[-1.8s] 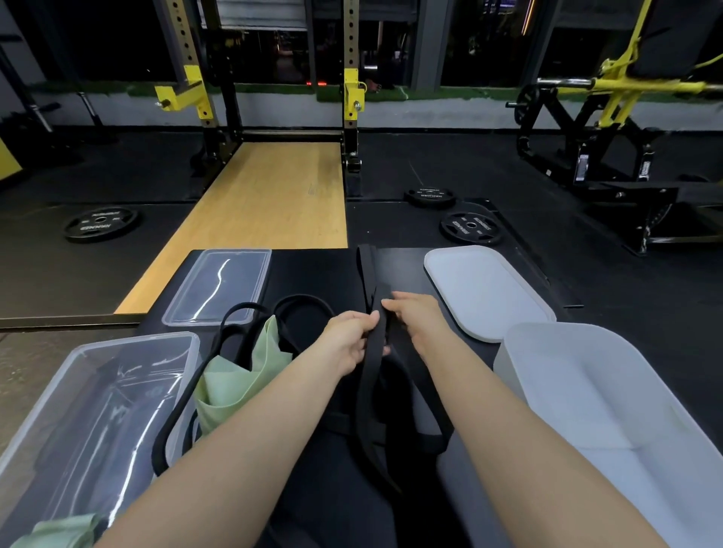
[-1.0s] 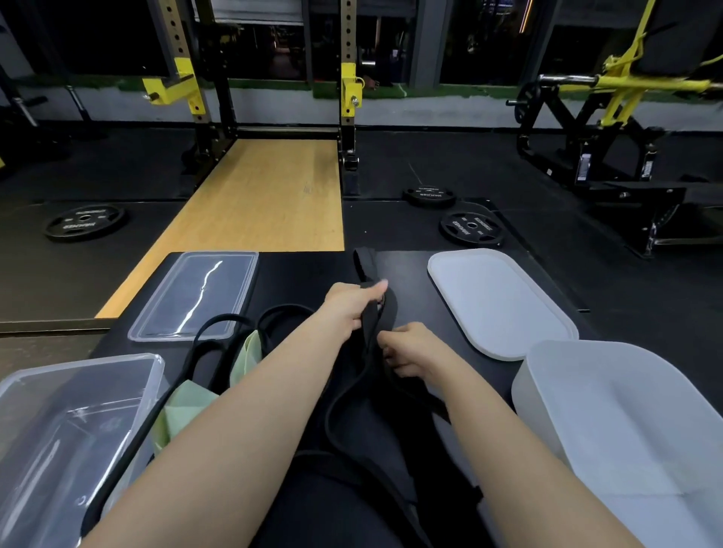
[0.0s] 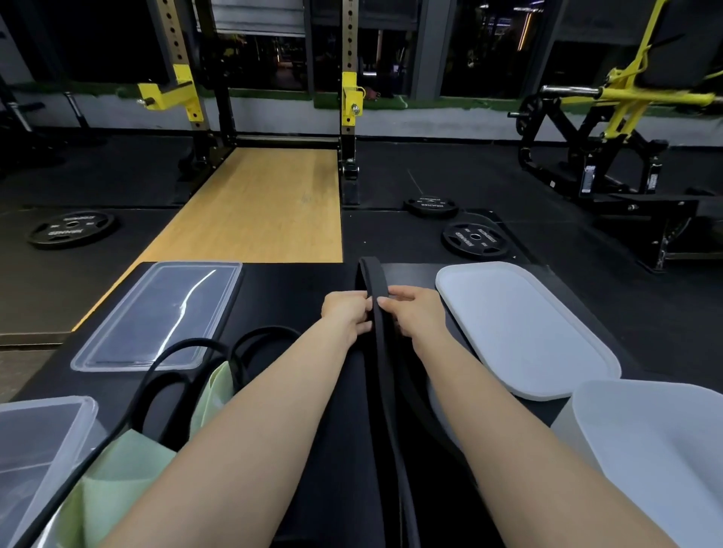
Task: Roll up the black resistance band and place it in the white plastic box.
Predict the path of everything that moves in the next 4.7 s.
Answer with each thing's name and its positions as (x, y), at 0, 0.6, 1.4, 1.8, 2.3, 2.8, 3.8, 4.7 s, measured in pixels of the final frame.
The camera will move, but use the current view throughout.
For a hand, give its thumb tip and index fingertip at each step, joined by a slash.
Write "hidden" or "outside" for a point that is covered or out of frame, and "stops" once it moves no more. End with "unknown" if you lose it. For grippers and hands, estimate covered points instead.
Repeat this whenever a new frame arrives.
wide black resistance band: (382, 333) (375, 347) (390, 424) (396, 422) (378, 425) (374, 448) (384, 503) outside
left hand: (370, 308)/(376, 299) (367, 296)/(356, 291) (383, 386)/(382, 395) (388, 375)/(392, 373) (372, 363)/(372, 357) (371, 400)/(378, 408) (393, 480)/(385, 472) outside/(361, 505)
right hand: (377, 298)/(386, 289) (379, 316)/(386, 303) (400, 408)/(389, 403) (394, 397)/(398, 388) (376, 399)/(393, 367) (390, 379)/(355, 373) (393, 427)/(393, 408) outside

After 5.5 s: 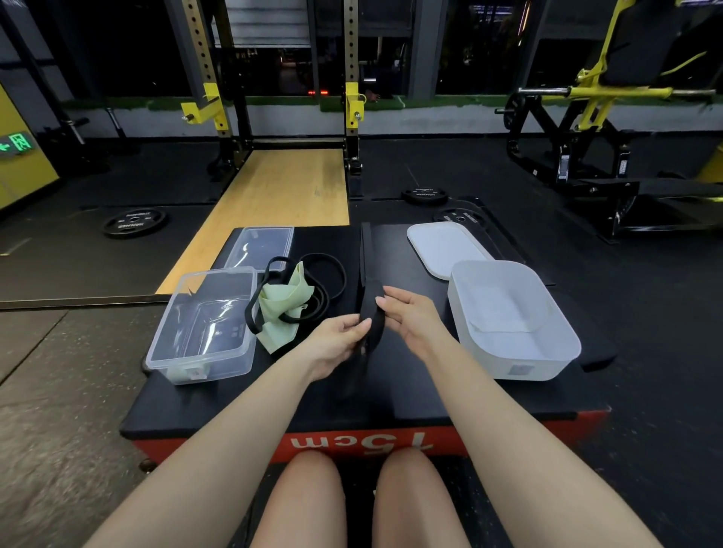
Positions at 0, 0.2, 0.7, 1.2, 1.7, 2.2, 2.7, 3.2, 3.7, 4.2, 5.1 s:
wide black resistance band: (374, 310) (375, 313) (371, 327) (352, 312) (356, 309) (372, 338) (370, 341) (378, 341) (371, 327) (370, 313) (372, 325)
left hand: (372, 322)/(383, 324) (372, 325)/(387, 336) (373, 321)/(381, 325) (338, 286)/(354, 280) (353, 302)/(363, 303) (382, 349)/(381, 354) (350, 333)/(360, 342) (374, 341)/(366, 331) (364, 327)/(359, 311) (364, 309)/(360, 295) (371, 343)/(365, 324)
right hand: (377, 302)/(380, 292) (376, 302)/(380, 292) (376, 299)/(363, 311) (373, 335)/(361, 330) (375, 362)/(375, 360) (387, 323)/(381, 343) (370, 347)/(375, 336) (377, 329)/(385, 330) (377, 322)/(378, 316) (374, 303)/(375, 296) (378, 337)/(381, 326)

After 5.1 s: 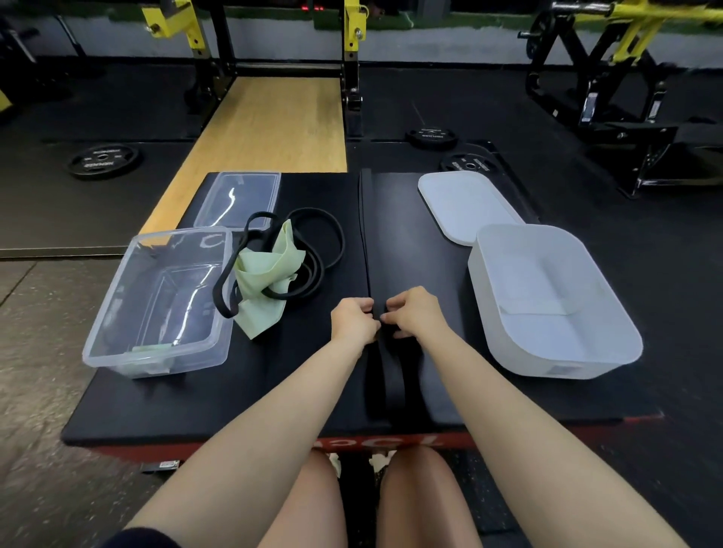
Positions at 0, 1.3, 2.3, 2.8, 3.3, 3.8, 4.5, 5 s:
wide black resistance band: (376, 303) (377, 309) (378, 339) (377, 340) (370, 341) (376, 338) stops
left hand: (375, 325)/(368, 300) (376, 351)/(370, 325) (380, 376)/(376, 362) (375, 376)/(372, 371) (362, 375)/(359, 363) (389, 374)/(377, 363) (383, 372)/(375, 359) (384, 367)/(377, 360)
right hand: (383, 318)/(387, 303) (387, 352)/(389, 327) (397, 379)/(403, 368) (389, 386)/(394, 371) (384, 388)/(375, 370) (406, 393)/(389, 381) (415, 373)/(404, 359) (379, 379)/(390, 352)

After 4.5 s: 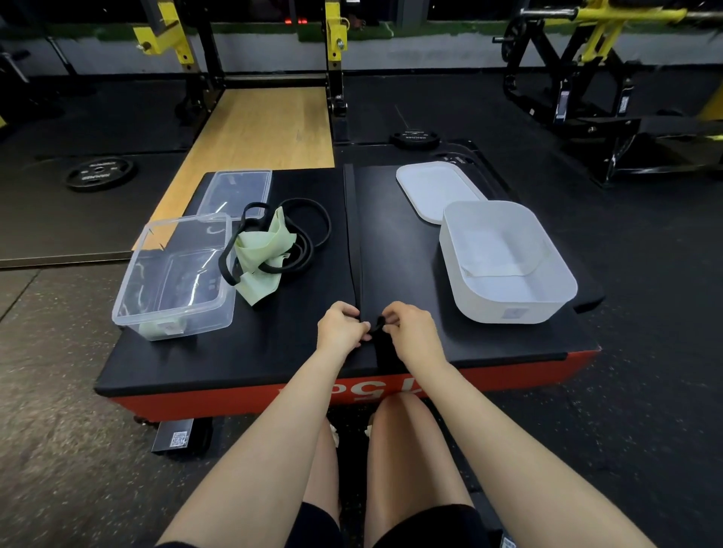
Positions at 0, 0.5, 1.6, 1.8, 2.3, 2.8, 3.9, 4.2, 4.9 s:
wide black resistance band: (360, 296) (360, 298) (361, 299) (360, 299) (360, 298) (359, 300) (361, 304) (357, 306) (359, 311)
right hand: (392, 324)/(384, 314) (362, 330)/(371, 309) (381, 343)/(370, 321) (379, 344)/(377, 318) (375, 338)/(375, 320) (376, 342)/(372, 320) (367, 336)/(368, 320) (371, 344)/(361, 322) (366, 335)/(376, 315)

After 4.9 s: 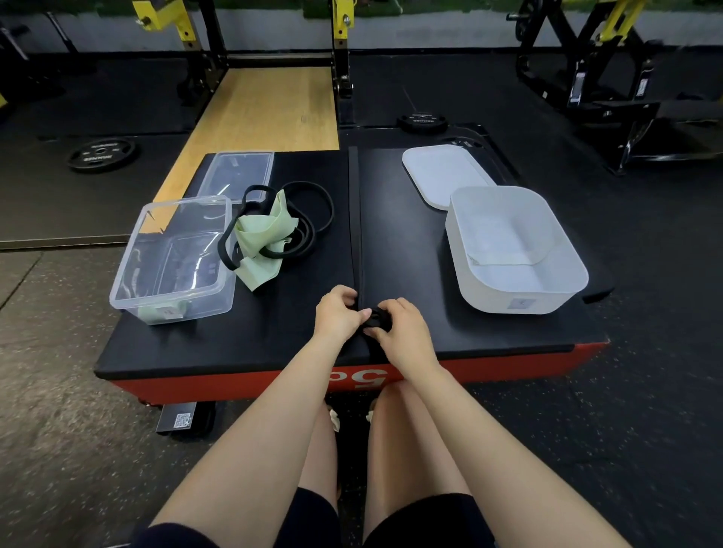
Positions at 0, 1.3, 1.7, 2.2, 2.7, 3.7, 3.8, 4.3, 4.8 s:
wide black resistance band: (361, 298) (361, 298) (362, 299) (360, 300) (360, 304) (367, 312) stops
left hand: (369, 312)/(354, 296) (364, 313)/(354, 295) (364, 316)/(353, 298) (361, 314)/(353, 309) (363, 315)/(350, 296) (359, 310)/(351, 307) (358, 311)/(349, 298) (362, 312)/(352, 297) (354, 306)/(353, 299)
right hand: (367, 323)/(379, 303) (362, 324)/(378, 306) (365, 328)/(369, 300) (364, 337)/(365, 297) (358, 325)/(371, 298) (360, 329)/(377, 303) (358, 323)/(376, 301) (369, 325)/(365, 296) (367, 324)/(376, 288)

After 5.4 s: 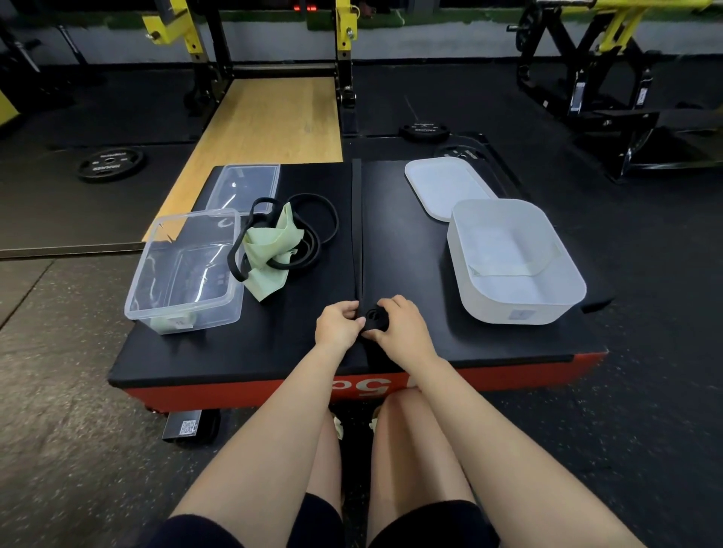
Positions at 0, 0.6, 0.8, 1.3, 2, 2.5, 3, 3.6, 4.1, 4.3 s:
right hand: (364, 327)/(379, 300) (373, 339)/(367, 298) (358, 338)/(380, 298) (363, 330)/(373, 294) (373, 337)/(371, 292) (359, 323)/(375, 298) (370, 328)/(366, 295) (354, 317)/(383, 296) (362, 324)/(372, 289) (371, 330)/(367, 290)

